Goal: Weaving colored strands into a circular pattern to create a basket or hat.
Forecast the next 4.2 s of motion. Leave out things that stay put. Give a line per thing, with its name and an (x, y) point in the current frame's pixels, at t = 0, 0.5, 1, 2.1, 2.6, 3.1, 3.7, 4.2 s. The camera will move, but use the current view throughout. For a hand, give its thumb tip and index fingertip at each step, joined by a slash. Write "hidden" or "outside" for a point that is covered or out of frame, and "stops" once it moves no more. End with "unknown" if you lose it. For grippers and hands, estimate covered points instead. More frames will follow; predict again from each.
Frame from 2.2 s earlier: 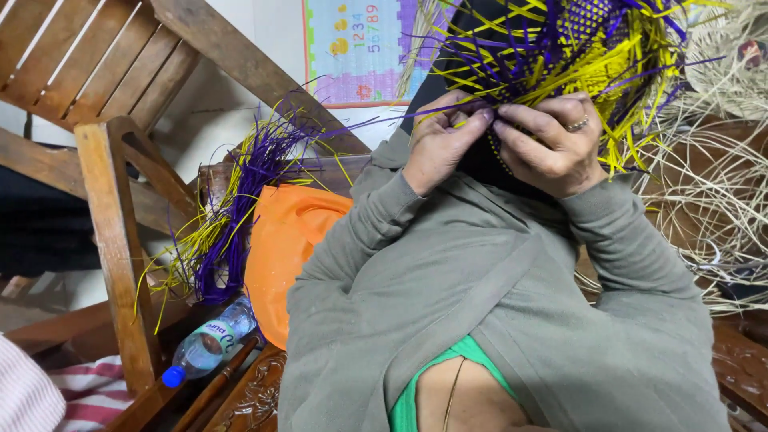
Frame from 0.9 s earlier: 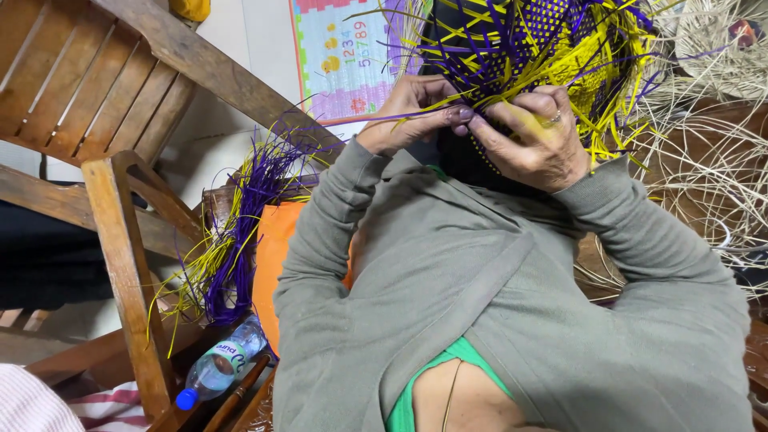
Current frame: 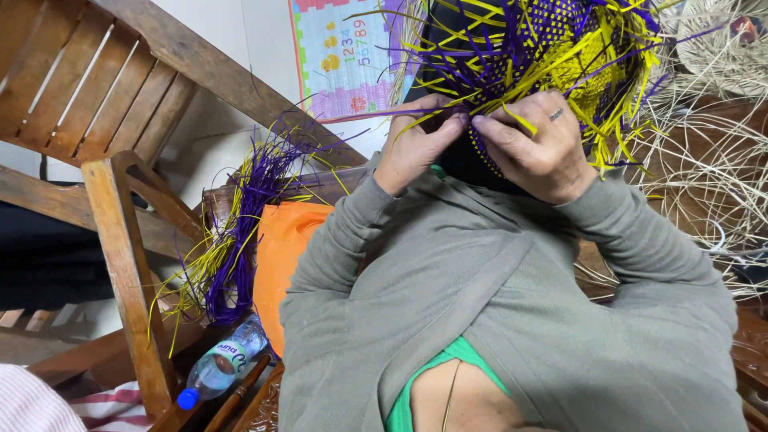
right hand: (486, 123)/(475, 118) (481, 125)/(473, 126) (485, 105)/(492, 99) (484, 105)/(473, 102) (488, 112)/(473, 109) (464, 118)/(460, 114) (482, 135)/(472, 136) (468, 112)/(469, 111)

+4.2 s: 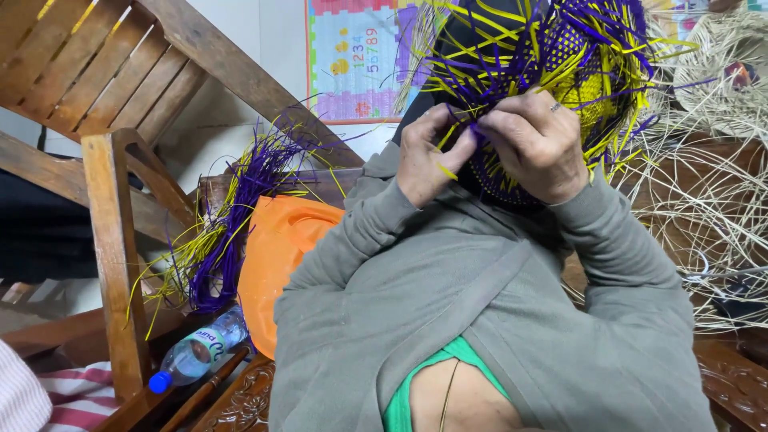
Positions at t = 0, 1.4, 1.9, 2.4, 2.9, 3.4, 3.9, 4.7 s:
left hand: (473, 129)/(469, 130) (485, 137)/(476, 124) (488, 131)/(489, 122) (469, 137)/(471, 132) (457, 141)/(464, 135) (470, 142)/(478, 143) (475, 150)/(479, 149) (475, 142)/(480, 139)
right hand: (484, 121)/(485, 120) (502, 130)/(488, 119) (501, 135)/(502, 135) (479, 155)/(479, 152) (485, 160)/(486, 156) (491, 165)/(489, 160) (483, 135)/(482, 130) (491, 145)/(487, 153)

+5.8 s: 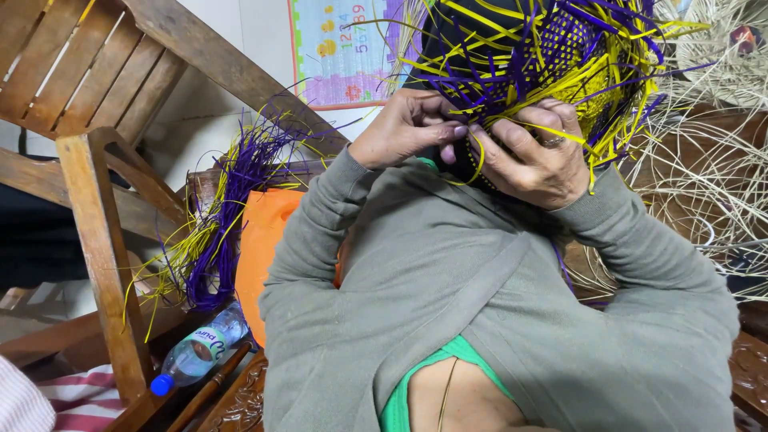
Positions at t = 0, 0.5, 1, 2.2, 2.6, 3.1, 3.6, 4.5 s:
left hand: (463, 132)/(467, 124) (461, 129)/(458, 130) (458, 133)/(457, 133) (458, 133)/(454, 132) (464, 133)/(464, 131) (461, 131)/(461, 127) (454, 131)/(452, 131) (445, 132)/(449, 127)
right hand: (478, 142)/(474, 129) (516, 150)/(549, 90) (480, 132)/(476, 113) (479, 117)/(483, 123) (480, 116)/(487, 118) (479, 132)/(470, 130) (477, 123)/(460, 120) (477, 119)/(462, 120)

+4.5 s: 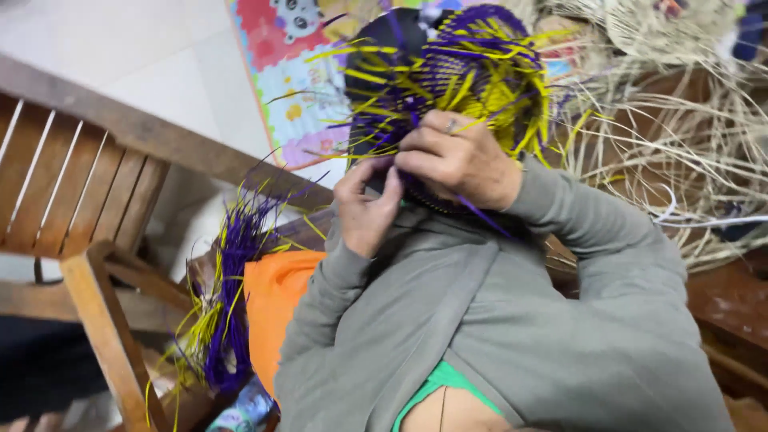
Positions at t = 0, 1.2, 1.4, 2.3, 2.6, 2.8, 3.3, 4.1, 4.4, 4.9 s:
purple and yellow woven basket: (474, 96) (480, 107) (480, 107) (477, 107) (476, 104) (475, 103) (483, 108) (485, 112) (482, 115) (490, 117)
left hand: (395, 170)/(397, 166) (389, 177)/(386, 180) (387, 173)/(388, 179) (392, 186)/(387, 182) (391, 181)/(389, 185) (385, 173)/(390, 177) (394, 172)/(394, 174) (400, 172)/(387, 163) (400, 176)/(387, 171) (408, 178)/(399, 168)
right hand: (407, 160)/(399, 161) (405, 171)/(399, 164) (409, 168)/(405, 162) (401, 170)/(399, 170) (390, 154)/(388, 161) (406, 161)/(407, 171) (452, 231)/(444, 227) (431, 160)/(432, 161) (409, 170)/(403, 162) (415, 169)/(405, 169)

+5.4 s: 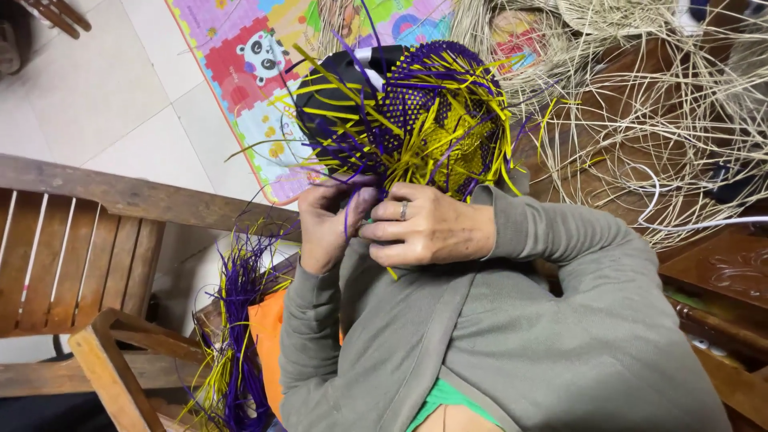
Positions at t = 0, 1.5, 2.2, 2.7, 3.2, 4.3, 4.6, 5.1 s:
purple and yellow woven basket: (438, 130) (429, 115) stops
right hand: (369, 251)/(373, 248) (370, 179)/(364, 174) (384, 187)/(381, 193) (387, 187)/(372, 182) (386, 182)/(374, 180) (386, 189)/(372, 180) (377, 186)/(372, 185) (382, 166)/(386, 168)

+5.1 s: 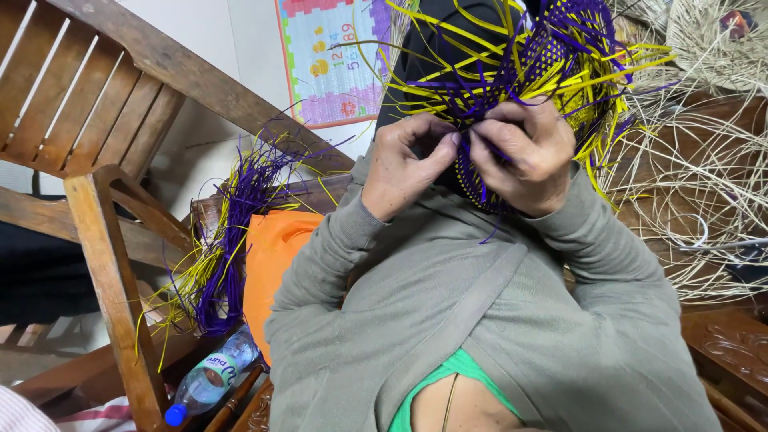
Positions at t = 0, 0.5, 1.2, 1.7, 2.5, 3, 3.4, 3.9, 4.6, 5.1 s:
right hand: (478, 125)/(482, 129) (501, 143)/(499, 136) (476, 148)/(471, 122) (463, 136)/(453, 143) (473, 126)/(468, 118) (467, 120)/(464, 112) (473, 138)/(469, 139) (468, 107)/(464, 115) (470, 151)/(467, 156) (480, 132)/(471, 121)

